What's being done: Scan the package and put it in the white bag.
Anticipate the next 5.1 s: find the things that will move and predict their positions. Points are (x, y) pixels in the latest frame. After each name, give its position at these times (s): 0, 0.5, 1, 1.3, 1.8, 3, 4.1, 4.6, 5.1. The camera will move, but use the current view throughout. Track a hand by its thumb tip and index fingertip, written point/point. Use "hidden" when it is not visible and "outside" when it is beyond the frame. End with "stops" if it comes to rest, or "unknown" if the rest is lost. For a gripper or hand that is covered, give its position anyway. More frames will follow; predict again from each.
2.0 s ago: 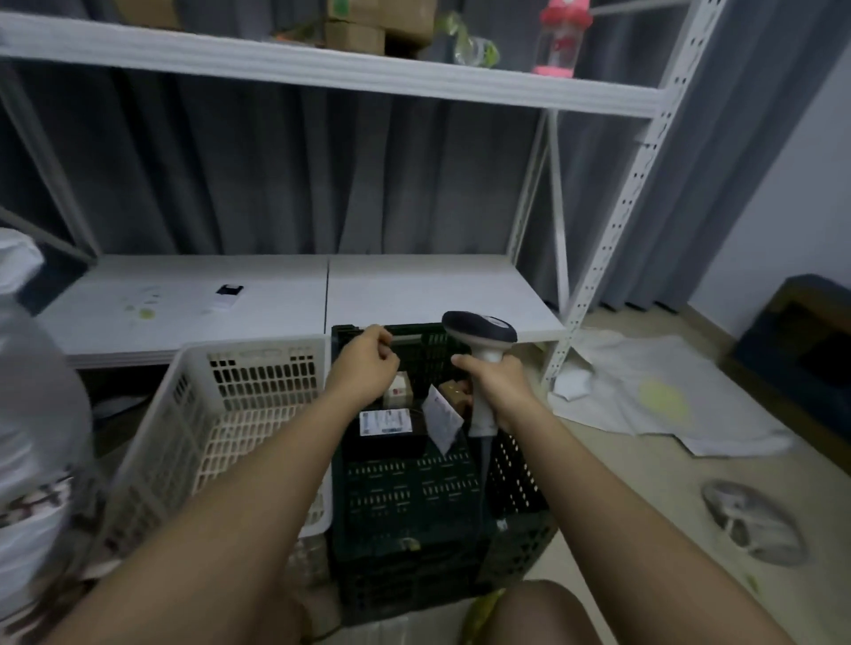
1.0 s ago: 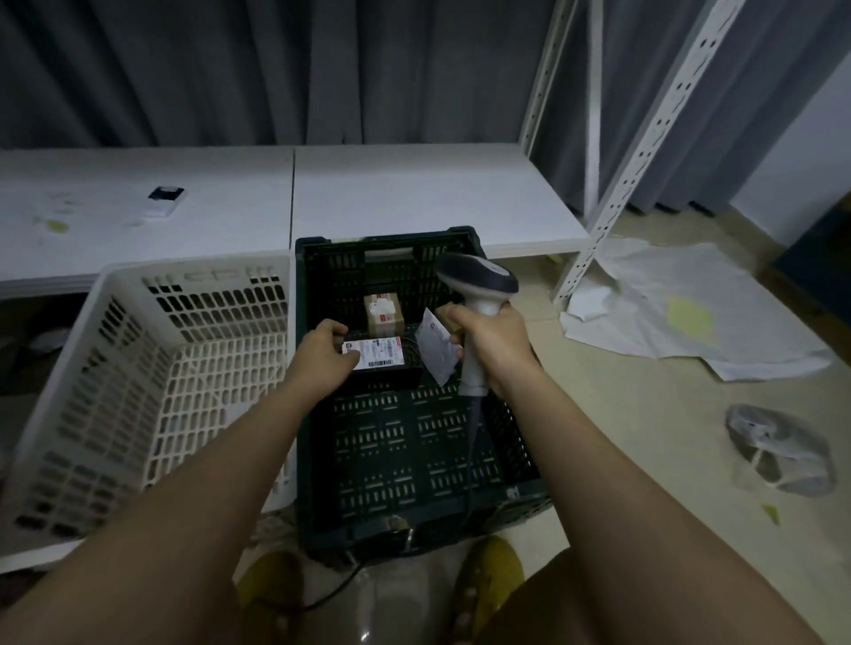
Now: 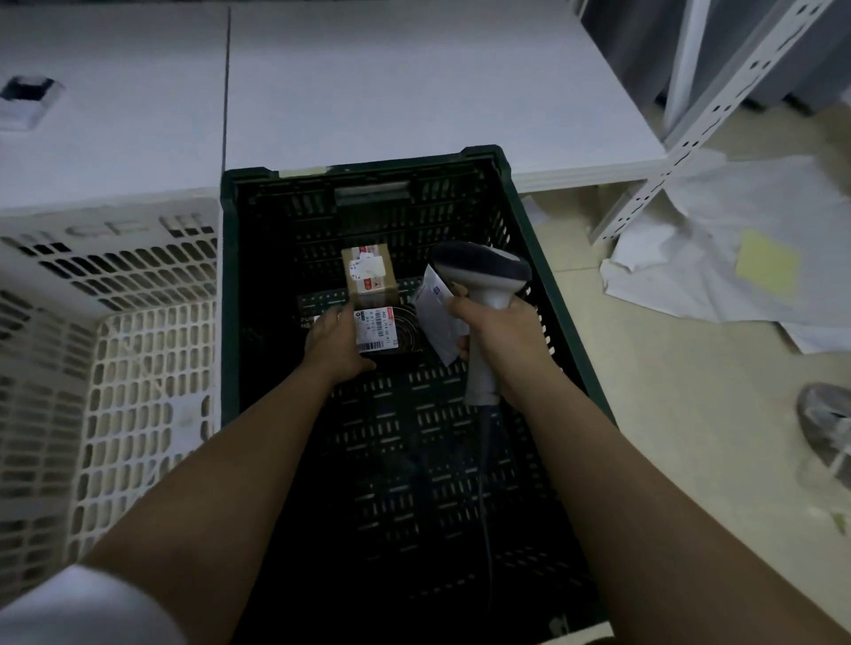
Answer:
handheld barcode scanner: (485, 293) (467, 293) (491, 301) (479, 283) (315, 391) (204, 541) (12, 518) hidden hidden
black patterned box: (375, 332) (377, 333) (416, 300) (377, 269) (119, 411) (4, 412) hidden hidden hidden
left hand: (376, 368)/(352, 299) (356, 362)/(344, 293) (423, 354)/(373, 286) (396, 329)/(322, 273) outside/(1, 416) outside outside unknown
right hand: (447, 300)/(455, 306) (435, 304)/(445, 308) (451, 308)/(459, 312) (409, 278)/(428, 273) (162, 429)/(229, 385) (84, 603)/(171, 605) outside unknown

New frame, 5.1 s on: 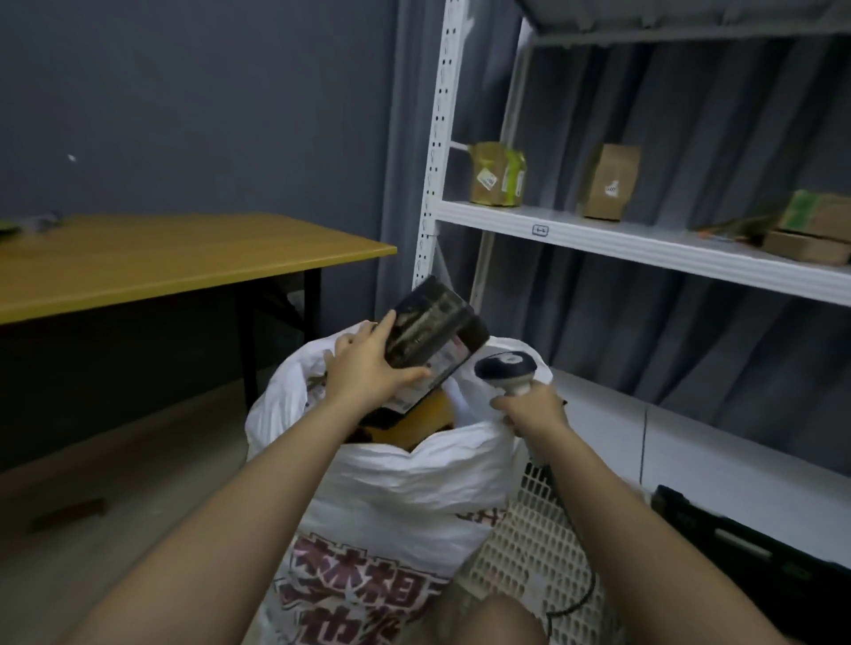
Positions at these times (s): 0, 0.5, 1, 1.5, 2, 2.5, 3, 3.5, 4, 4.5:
handheld barcode scanner: (512, 380) (546, 382) (541, 387) (526, 370) (521, 320) (496, 350) (489, 354) (488, 264) (479, 248) (469, 287)
black patterned box: (420, 348) (425, 385) (423, 385) (411, 383) stops
white woven sack with red lettering: (392, 492) (392, 492) (388, 493) (382, 501) (391, 475) (388, 502) (385, 494) (389, 402) (366, 402) (344, 429)
left hand: (434, 367)/(395, 309) (424, 422)/(439, 356) (437, 407)/(436, 365) (337, 370)/(338, 362) (302, 291)/(307, 302) (300, 341)/(306, 329) (318, 323)/(317, 344) (316, 238)/(315, 233) (287, 239)/(287, 239) (275, 271)/(275, 272)
right hand: (493, 401)/(504, 396) (518, 398)/(531, 396) (508, 396)/(519, 390) (498, 388)/(509, 381) (494, 341)/(507, 337) (478, 367)/(491, 356) (468, 369)/(482, 362) (457, 279)/(467, 275) (446, 259)/(461, 257) (441, 304)/(457, 296)

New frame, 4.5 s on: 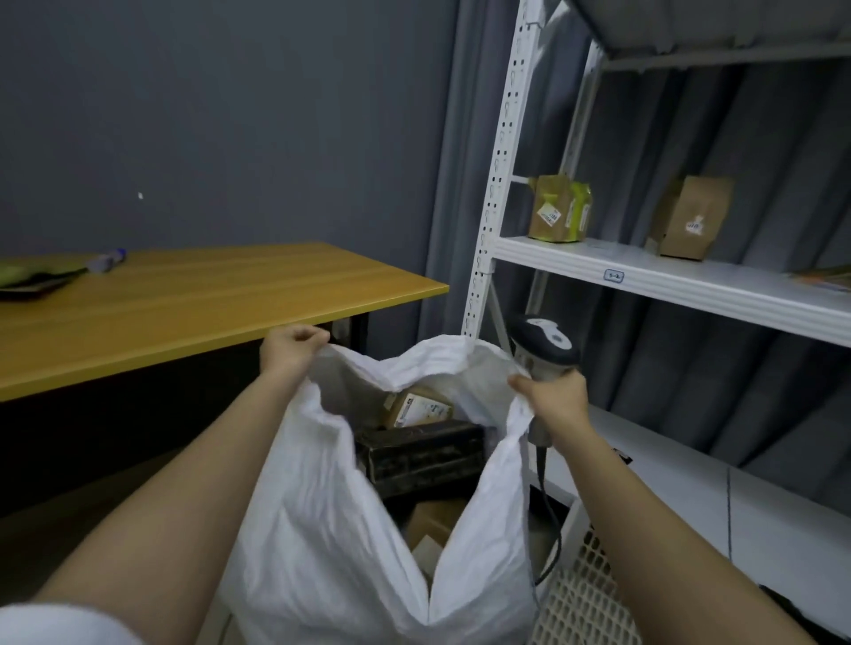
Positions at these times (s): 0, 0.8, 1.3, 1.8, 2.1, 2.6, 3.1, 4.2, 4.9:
handheld barcode scanner: (545, 359) (631, 422) outside outside outside outside outside outside outside
white woven sack with red lettering: (392, 519) (401, 558) (517, 628) stops
left hand: (325, 332)/(326, 332) (460, 387)/(453, 361) (809, 528)/(792, 481) outside outside outside outside outside outside
right hand: (510, 377)/(528, 367) (590, 419)/(600, 423) outside outside outside outside outside outside outside

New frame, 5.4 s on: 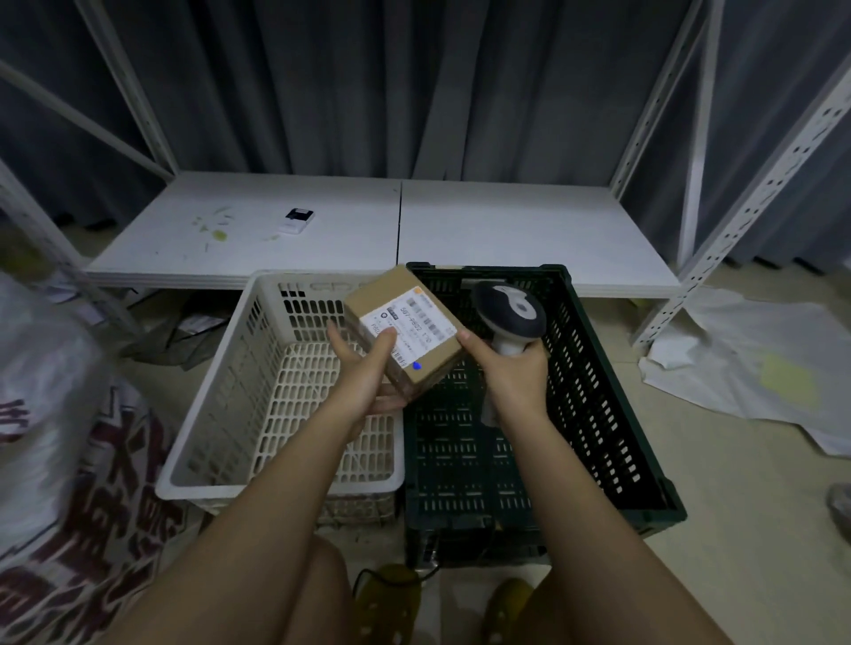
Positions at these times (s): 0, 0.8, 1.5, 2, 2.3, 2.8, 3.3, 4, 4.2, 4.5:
handheld barcode scanner: (507, 332) (509, 333) (510, 364) (516, 366) (502, 330) (86, 195) hidden outside outside (229, 165)
brown cardboard box with white label: (404, 331) (411, 350) (384, 341) (384, 341) (375, 327) outside hidden outside outside outside
left hand: (390, 330)/(334, 316) (393, 364)/(358, 341) (375, 351)/(342, 335) (375, 353)/(343, 336) (364, 343)/(321, 324) outside unknown
right hand: (460, 330)/(495, 317) (482, 337)/(499, 330) (476, 383)/(501, 390) (482, 386)/(504, 391) (462, 347)/(478, 358) outside/(13, 246) unknown

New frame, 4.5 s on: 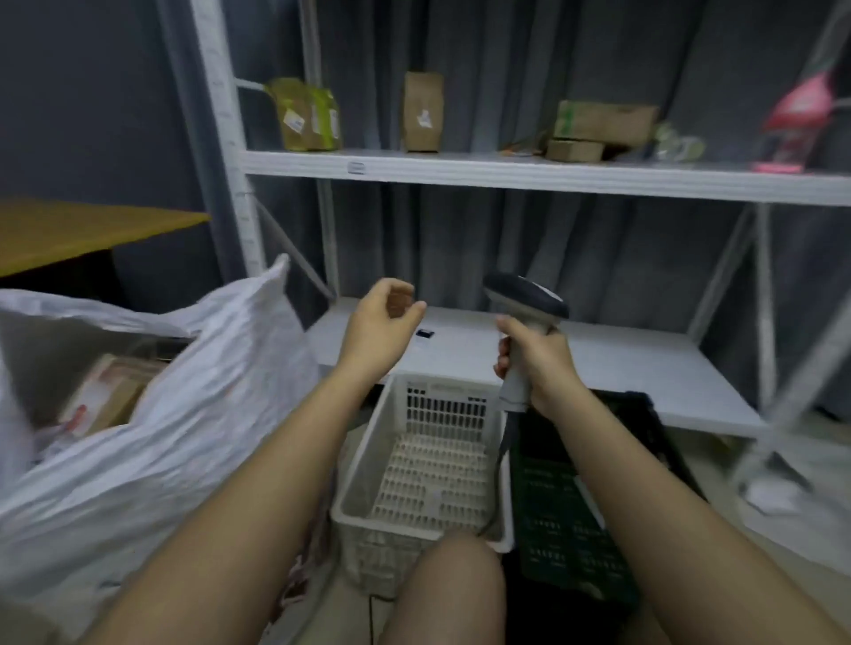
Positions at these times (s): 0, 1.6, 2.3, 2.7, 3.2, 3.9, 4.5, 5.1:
handheld barcode scanner: (524, 322) (688, 468) (659, 470) (644, 472) (649, 447) (656, 420) (660, 416) (653, 422)
white plastic mailer pouch: (589, 503) (615, 486) (584, 498) (587, 499) (608, 434) (616, 418) (570, 408) (587, 438)
left hand: (423, 298)/(415, 290) (640, 514)/(640, 509) (595, 522)/(574, 498) (588, 519)/(578, 512) (587, 451)/(587, 441) (602, 447)/(603, 432) (541, 417)/(538, 409) (559, 435)/(561, 429)
right hand: (493, 322)/(501, 330) (665, 467)/(672, 475) (641, 470)/(645, 474) (626, 473)/(629, 476) (632, 450)/(635, 452) (612, 416)/(631, 421) (621, 415)/(636, 416) (624, 437)/(630, 434)

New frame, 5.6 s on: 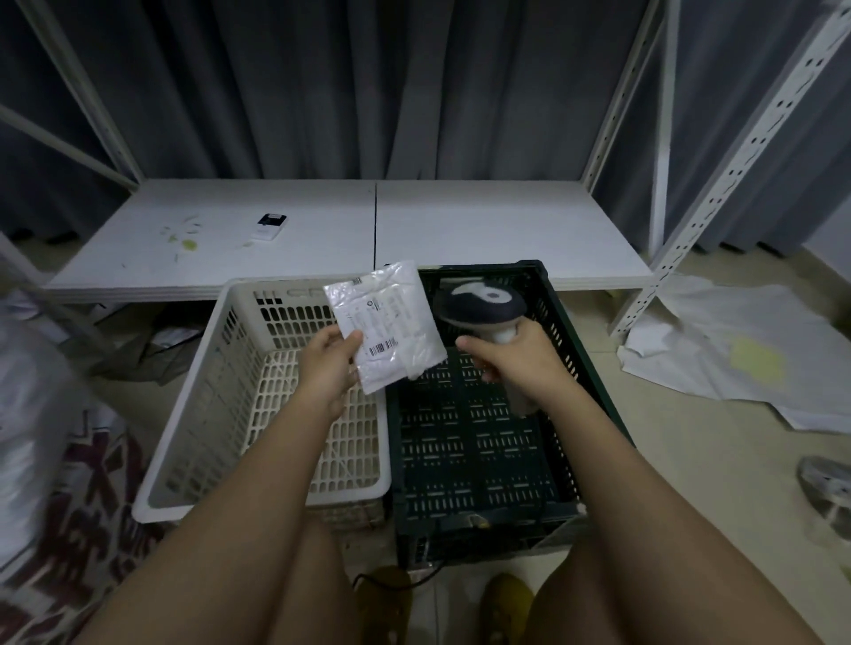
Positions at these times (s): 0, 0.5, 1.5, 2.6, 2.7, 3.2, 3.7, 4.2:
handheld barcode scanner: (487, 323) (469, 343) (232, 224) outside outside (522, 277) (570, 306) (557, 308)
white plastic mailer pouch: (386, 326) (371, 303) outside hidden hidden hidden hidden hidden
left hand: (359, 334)/(355, 328) (353, 327)/(349, 319) outside unknown
right hand: (458, 343)/(472, 339) (444, 367)/(460, 363) (160, 250)/(189, 267) outside outside (489, 281)/(492, 293) (549, 308)/(554, 319) (538, 315)/(542, 322)

